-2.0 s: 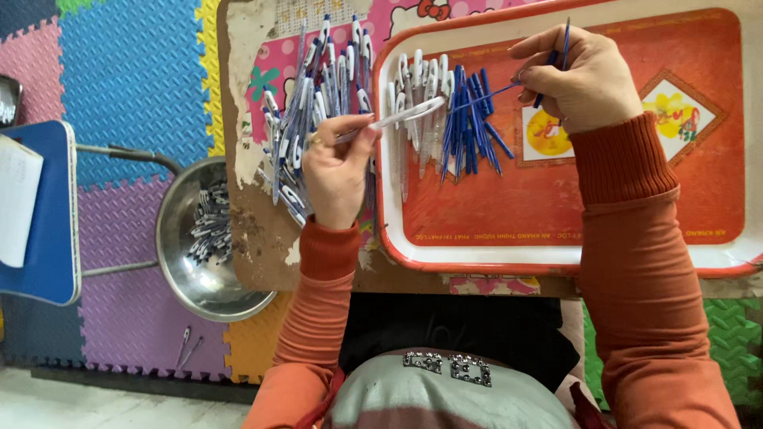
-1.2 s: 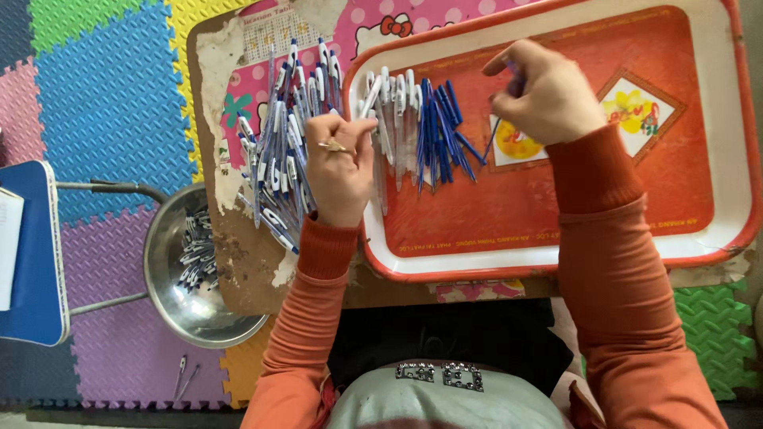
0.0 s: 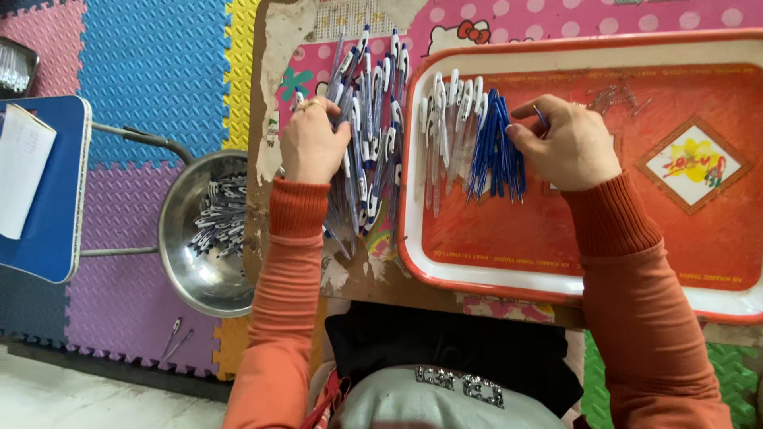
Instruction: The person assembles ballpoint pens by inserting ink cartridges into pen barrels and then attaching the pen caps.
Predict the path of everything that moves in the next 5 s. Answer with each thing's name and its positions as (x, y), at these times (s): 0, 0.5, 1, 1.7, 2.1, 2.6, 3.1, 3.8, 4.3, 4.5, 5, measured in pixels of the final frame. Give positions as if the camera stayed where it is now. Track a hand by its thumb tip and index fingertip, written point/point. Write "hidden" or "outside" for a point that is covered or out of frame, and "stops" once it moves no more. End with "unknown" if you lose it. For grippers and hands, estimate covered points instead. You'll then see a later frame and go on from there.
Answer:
clear pen barrel with white clip: hidden (435, 107) (480, 120) (478, 111) (483, 114) (482, 113) (480, 125) (483, 125) (480, 115) (492, 104) (473, 105)
blue pen plunger: hidden hidden hidden (506, 72) (513, 76) (499, 71) (526, 71) (569, 71) (548, 88) (550, 83) (545, 92)
thin blue poking stick: (540, 116) (522, 130) (567, 106) hidden hidden hidden (572, 95) (573, 93) (574, 91) (576, 92) (575, 98)
left hand: (344, 126)/(336, 117) (429, 99)/(418, 99) (471, 129)/(472, 115) (463, 128)/(475, 120) (469, 132)/(475, 118) (476, 138)/(476, 121) (469, 136)/(480, 129) (468, 137)/(481, 129) (472, 117)/(481, 105) (490, 113)/(488, 100) (479, 106)/(467, 102)
right hand: (513, 130)/(515, 116) (481, 130)/(473, 130) (519, 100)/(512, 95) (493, 118)/(491, 108) (498, 121)/(497, 111) (492, 120)/(493, 111) (531, 92)/(529, 95) (572, 66)/(555, 70) (549, 88)/(525, 92) (550, 83)/(525, 84) (528, 93)/(522, 86)

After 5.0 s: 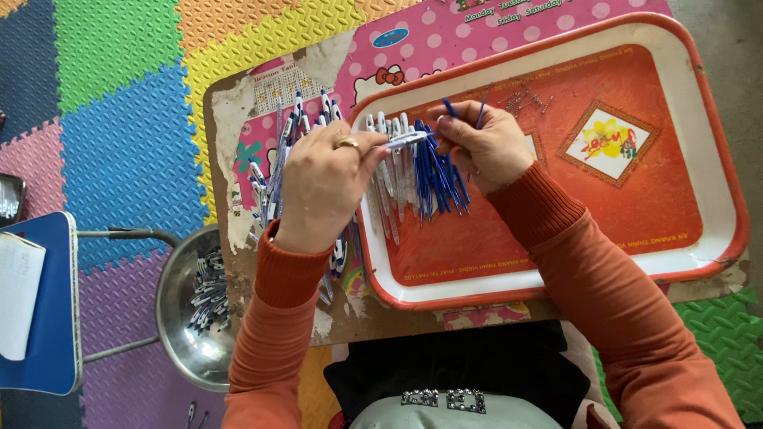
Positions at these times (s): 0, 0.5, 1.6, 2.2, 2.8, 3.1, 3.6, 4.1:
clear pen barrel with white clip: (391, 143) (342, 171) (366, 152) (363, 169) hidden hidden hidden hidden
clear pen barrel with white clip: hidden hidden hidden hidden hidden hidden (284, 161) (281, 140)
blue ink refill: hidden (431, 126) (477, 171) (469, 175) (464, 185) hidden hidden hidden
blue pen plunger: (454, 116) (476, 92) (480, 131) (502, 113) hidden hidden hidden hidden
thin blue poking stick: (480, 114) (504, 94) hidden hidden (474, 128) (470, 135) (465, 134) (462, 128)
left hand: (387, 147)/(379, 145) (329, 180)/(335, 165) (372, 178)/(364, 154) (378, 179)/(367, 156) (423, 164)/(400, 121) (427, 172)/(397, 125) (290, 180)/(286, 168) (298, 164)/(287, 133)
right hand: (440, 120)/(434, 115) (462, 98)/(458, 90) (471, 140)/(476, 144) (485, 123)/(487, 135) (453, 148)/(458, 135) (460, 157)/(456, 141) (447, 149)/(454, 143) (438, 142)/(436, 131)

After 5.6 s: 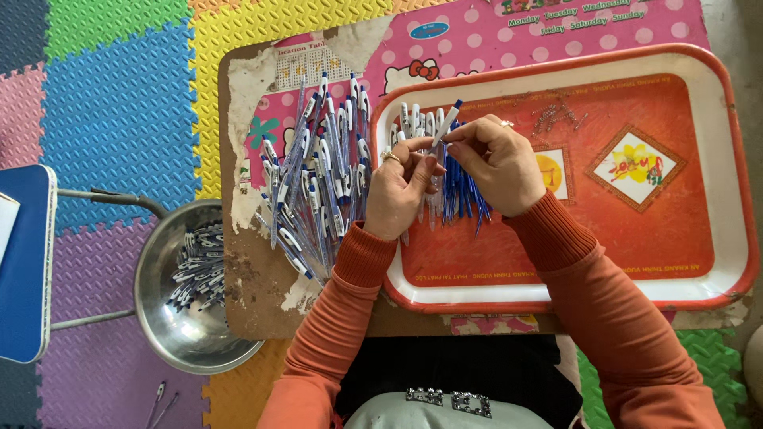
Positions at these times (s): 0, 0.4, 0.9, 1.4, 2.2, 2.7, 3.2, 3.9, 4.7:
clear pen barrel with white clip: (438, 138) (442, 141) (434, 141) (443, 153) (455, 117) (412, 122) (486, 110) (399, 139) hidden
blue ink refill: hidden hidden hidden hidden hidden (489, 109) (534, 105) (483, 177) hidden
blue pen plunger: (458, 105) (463, 109) (449, 106) (503, 106) (507, 142) (552, 117) (605, 88) (483, 141) (509, 167)
thin blue poking stick: hidden hidden hidden (555, 96) (562, 97) (566, 97) hidden hidden (565, 160)
left hand: (432, 158)/(436, 144) (435, 161)/(437, 142) (432, 159)/(432, 145) (433, 163)/(446, 156) (467, 110)/(470, 106) (405, 121)/(408, 113) (482, 118)/(474, 128) (407, 157)/(403, 130) (507, 230)/(527, 205)
right hand: (452, 145)/(451, 136) (455, 145)/(454, 138) (451, 146)/(447, 140) (539, 88)/(525, 87) (513, 99)/(479, 113) (524, 106)/(522, 101) (582, 94)/(568, 80) (493, 164)/(494, 154) (543, 192)/(566, 183)

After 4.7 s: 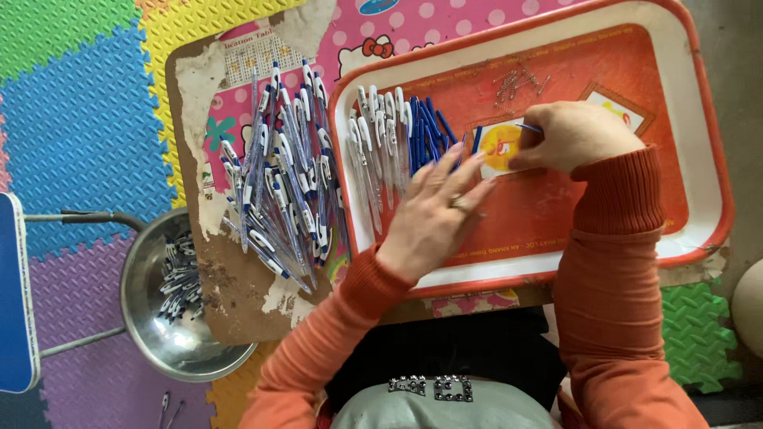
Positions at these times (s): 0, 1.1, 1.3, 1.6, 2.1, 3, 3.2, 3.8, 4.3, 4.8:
clear pen barrel with white clip: hidden hidden hidden (275, 114) (357, 125) (394, 118) (401, 121) (406, 127) (402, 126) (417, 140)
blue pen plunger: hidden hidden hidden hidden (423, 136) (406, 76) (412, 80) (421, 85) (423, 82) (494, 75)
thin blue poking stick: (531, 127) (537, 87) (517, 95) (470, 112) hidden hidden hidden hidden (463, 95) (546, 57)
left hand: (478, 207)/(495, 180) (287, 137)/(276, 118) (291, 136)/(273, 108) (280, 136)/(270, 108) (344, 125)/(297, 95) (402, 156)/(394, 126) (405, 158)/(396, 128) (407, 159)/(396, 123) (403, 155)/(395, 123) (398, 161)/(410, 140)
right hand: (511, 164)/(535, 152) (505, 93)/(522, 102) (487, 104)/(504, 110) (449, 121)/(459, 118) (409, 144)/(404, 136) (418, 131)/(417, 130) (419, 125)/(418, 119) (421, 125)/(418, 119) (440, 101)/(434, 89) (530, 46)/(514, 53)

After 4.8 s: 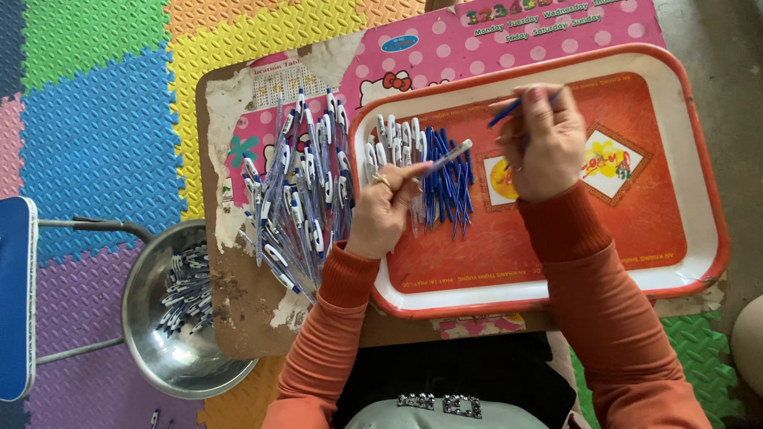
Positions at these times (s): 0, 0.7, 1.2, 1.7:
clear pen barrel with white clip: (434, 166) (423, 151) (420, 140) (395, 185)
thin blue poking stick: (554, 98) (497, 119) (494, 123) (507, 116)
left hand: (415, 184)/(427, 165) (402, 159)/(412, 143) (418, 144)/(406, 138) (383, 203)/(379, 208)
right hand: (540, 88)/(526, 93) (477, 117)/(455, 131) (461, 138)/(455, 128) (483, 118)/(479, 110)

